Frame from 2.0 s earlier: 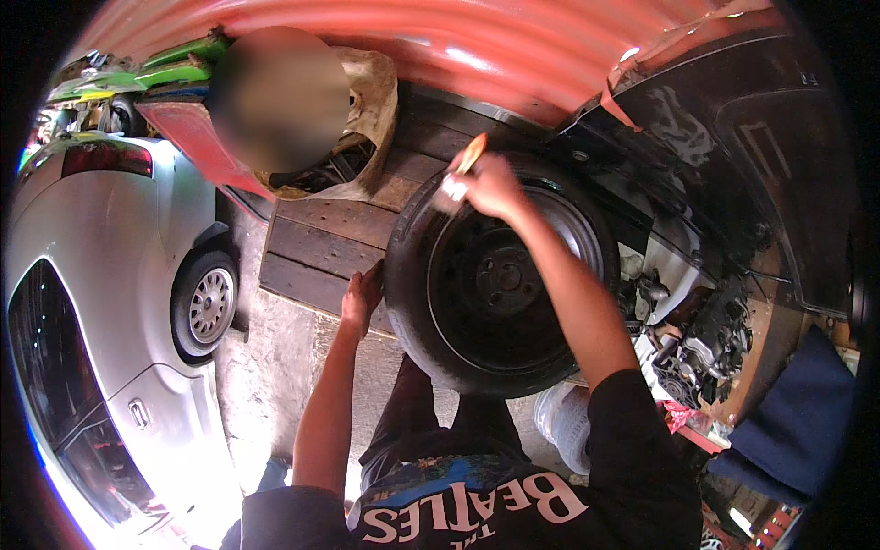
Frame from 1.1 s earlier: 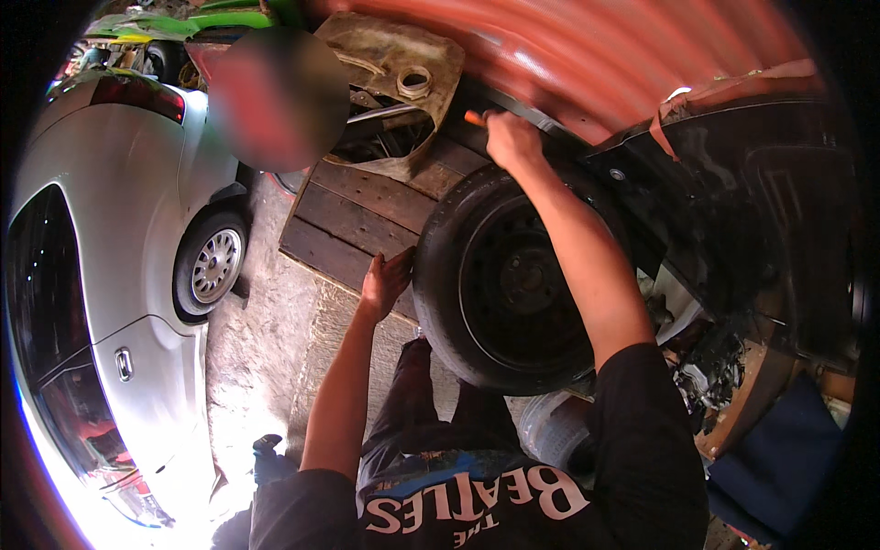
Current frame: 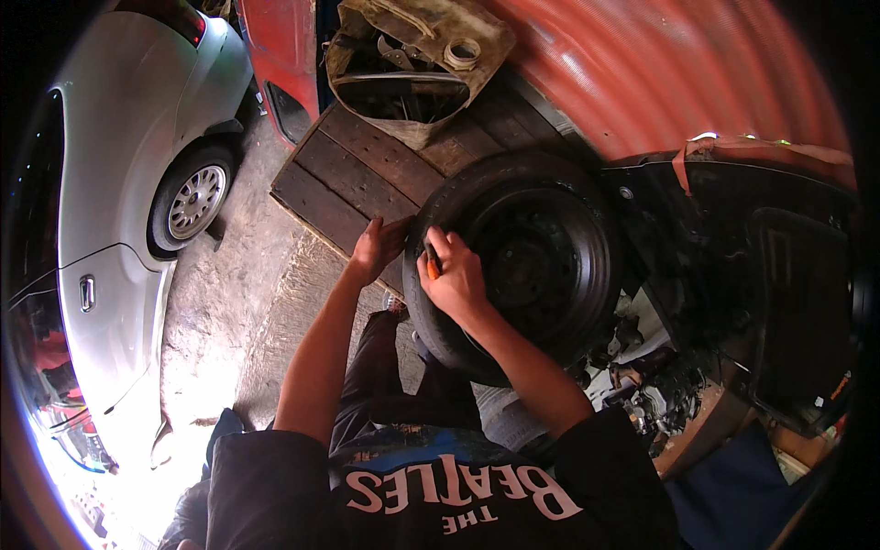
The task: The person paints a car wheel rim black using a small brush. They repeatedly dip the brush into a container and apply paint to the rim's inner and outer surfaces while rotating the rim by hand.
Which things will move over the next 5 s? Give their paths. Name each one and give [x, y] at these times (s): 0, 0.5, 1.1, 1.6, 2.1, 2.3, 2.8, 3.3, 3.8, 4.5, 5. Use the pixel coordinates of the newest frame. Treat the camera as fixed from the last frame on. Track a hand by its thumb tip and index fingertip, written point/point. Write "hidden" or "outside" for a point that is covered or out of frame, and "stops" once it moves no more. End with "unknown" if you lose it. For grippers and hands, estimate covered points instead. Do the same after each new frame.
small paintbrush with orange handle: [432, 258] [492, 191] [485, 158] [449, 232] [419, 334] [440, 318] [405, 260] [555, 381] [531, 376] [491, 372] [434, 328]
left hand: [382, 214]/[412, 220] [386, 214]/[416, 218] [390, 218]/[416, 219] [402, 242]/[409, 229] [387, 227]/[395, 215] [417, 212]/[417, 210] [393, 193]/[400, 194] [423, 194]/[395, 179] [436, 203]/[391, 181] stops
right hand: [430, 250]/[436, 240] [481, 194]/[492, 184] [480, 168]/[472, 151] [444, 244]/[435, 222] [422, 325]/[412, 304] [436, 320]/[438, 287] [404, 254]/[425, 241] [546, 375]/[549, 371] [538, 367]/[543, 361] [493, 362]/[498, 356] [436, 315]/[438, 309]

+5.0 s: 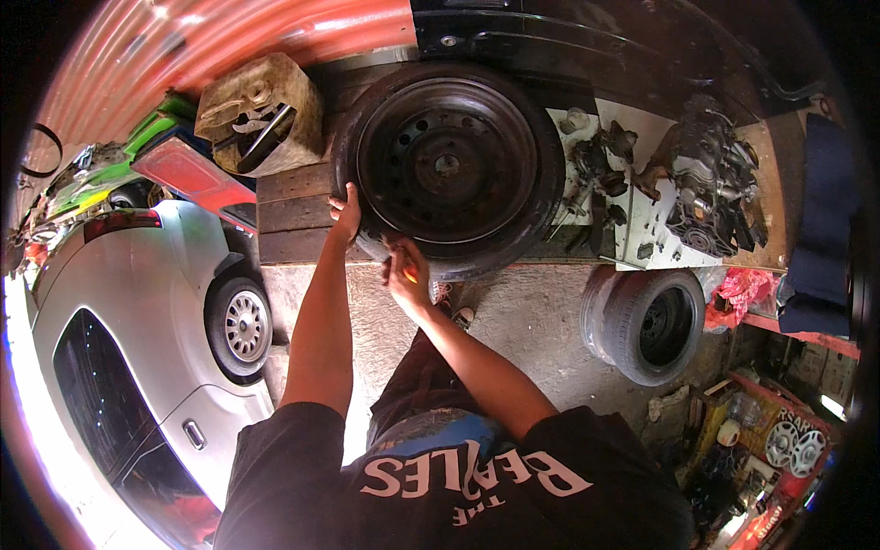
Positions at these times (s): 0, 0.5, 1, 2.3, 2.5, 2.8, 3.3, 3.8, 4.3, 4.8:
small paintbrush with orange handle: [401, 263] [486, 271] [516, 270] [349, 253] [419, 290] [472, 292] [390, 254] [363, 253] [429, 288] [405, 290]
left hand: [345, 181]/[321, 199] [343, 185]/[319, 205] [345, 184]/[321, 206] [364, 156]/[345, 184] [356, 160]/[338, 190] [356, 161]/[344, 192] [357, 159]/[371, 186] unknown
right hand: [393, 251]/[391, 246] [473, 261]/[476, 252] [503, 268]/[510, 244] [349, 262]/[358, 230] [417, 291]/[426, 266] [462, 292]/[478, 274] [384, 248]/[381, 230] [366, 264]/[363, 245] [420, 286]/[419, 272] [400, 296]/[397, 282]

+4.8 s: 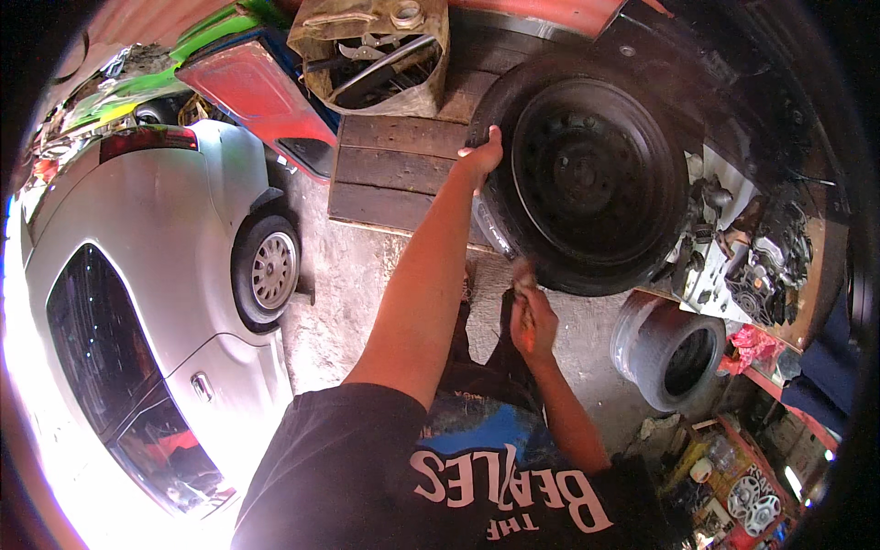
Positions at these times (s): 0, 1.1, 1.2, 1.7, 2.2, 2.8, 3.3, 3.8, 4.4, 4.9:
small paintbrush with orange handle: [525, 291] [523, 275] [498, 239] [548, 321] [454, 213] [623, 317] [600, 289] [635, 299] [661, 253] [690, 247]
left hand: [494, 122]/[462, 154] [493, 124]/[464, 155] [489, 122]/[464, 155] [492, 127]/[486, 167] [478, 92]/[465, 118] [416, 215]/[408, 206] [489, 217]/[472, 190] [484, 211]/[449, 178] [483, 196]/[415, 184] [474, 201]/[414, 193]
right hand: [517, 296]/[520, 282] [516, 270]/[522, 256] [493, 237]/[498, 225] [540, 321]/[544, 310] [450, 218]/[455, 202] [609, 315]/[621, 302] [586, 287]/[593, 270] [630, 278]/[637, 264] [660, 249]/[664, 245] [682, 237]/[682, 237]

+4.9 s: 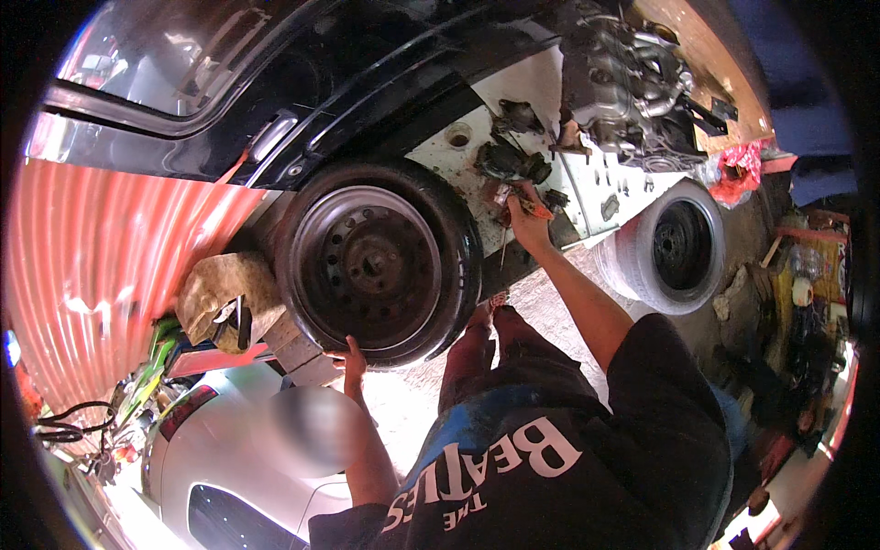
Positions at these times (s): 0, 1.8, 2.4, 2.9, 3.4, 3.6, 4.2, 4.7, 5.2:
small paintbrush with orange handle: [520, 202] [438, 176] [479, 198] [477, 187] [524, 159] [494, 207] [484, 214] [410, 153] [490, 273]
left hand: [347, 335]/[320, 356] [369, 339]/[332, 361] [363, 339]/[329, 361] [364, 336]/[329, 357] [365, 332]/[330, 352] [359, 341]/[324, 362] [362, 336]/[326, 358] [365, 333]/[329, 356] [371, 328]/[332, 352]
right hand: [499, 208]/[506, 203] [434, 192]/[435, 190] [470, 209]/[474, 206] [466, 186]/[467, 177] [493, 174]/[496, 171] [478, 207]/[481, 200] [475, 216]/[478, 211] [397, 158]/[399, 153] [481, 264]/[476, 257]

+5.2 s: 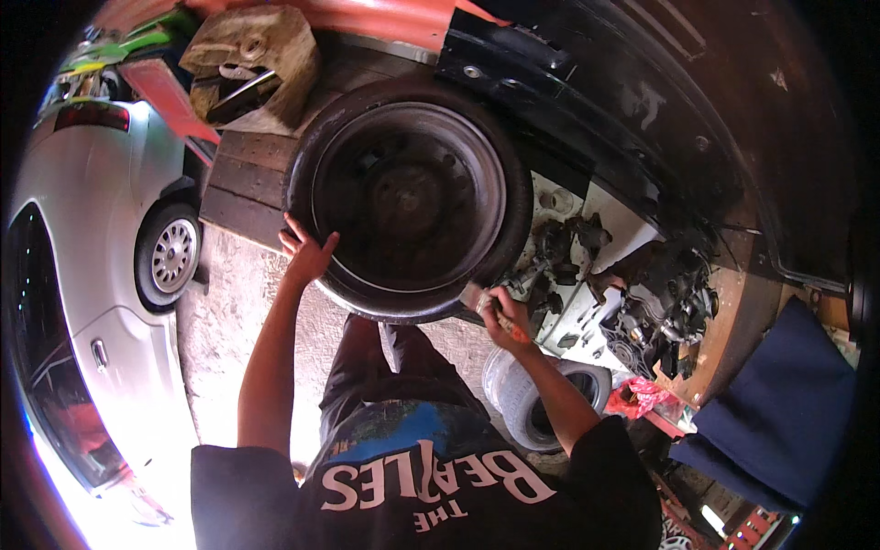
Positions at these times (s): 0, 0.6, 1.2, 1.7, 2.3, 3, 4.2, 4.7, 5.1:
small paintbrush with orange handle: [492, 311] [413, 335] [347, 328] [490, 357] [377, 331] [352, 332] [491, 318] [421, 318] [472, 286]
left hand: [340, 235]/[284, 214] [345, 223]/[292, 208] [350, 196]/[312, 165] [355, 199]/[316, 167] [344, 198]/[306, 164] [345, 198]/[308, 166] [350, 202]/[317, 169] [341, 196]/[307, 165] [340, 201]/[311, 166]
right hand: [492, 298]/[496, 291] [414, 322]/[420, 314] [352, 319]/[360, 304] [467, 341]/[479, 331] [376, 336]/[376, 317] [351, 326]/[355, 314] [484, 313]/[497, 303] [405, 312]/[415, 300] [469, 284]/[478, 274]

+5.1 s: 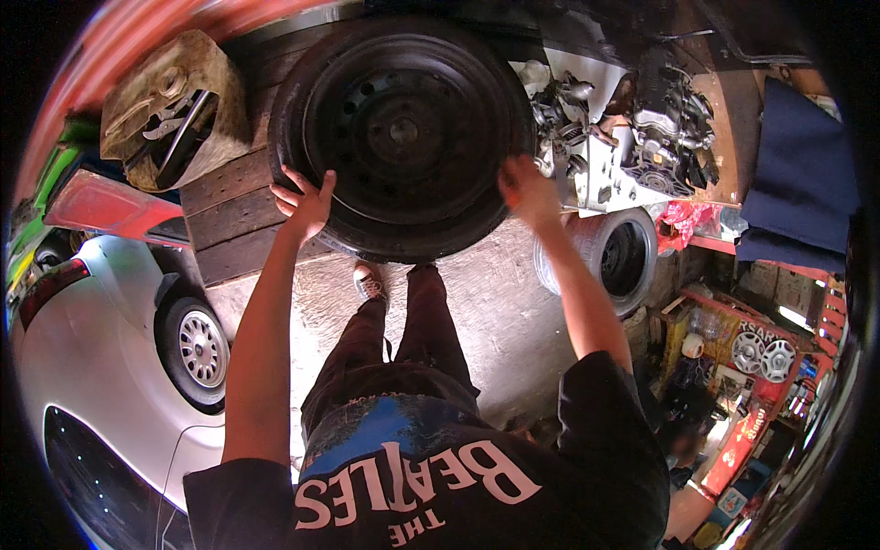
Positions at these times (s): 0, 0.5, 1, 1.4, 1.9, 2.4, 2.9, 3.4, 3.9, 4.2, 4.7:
small paintbrush with orange handle: [510, 183] [538, 188] [508, 68] [533, 166] [478, 43] [479, 30] [308, 104] [306, 144] [276, 75] [324, 219] [264, 148]
left hand: [337, 180]/[289, 168] [350, 178]/[298, 170] [328, 198]/[309, 184] [320, 188]/[281, 187] [318, 190]/[279, 186] [336, 178]/[290, 177] [333, 175]/[292, 177] [251, 210]/[293, 181] [245, 205]/[293, 177] [253, 217]/[298, 188] [268, 224]/[314, 203]
right hand: [506, 183]/[508, 170] [525, 185]/[526, 184] [497, 68]/[495, 53] [519, 162]/[522, 156] [468, 48]/[461, 36] [469, 42]/[476, 36] [297, 110]/[294, 103] [306, 147]/[293, 144] [277, 92]/[278, 85] [325, 216]/[312, 215] [268, 151]/[271, 146]

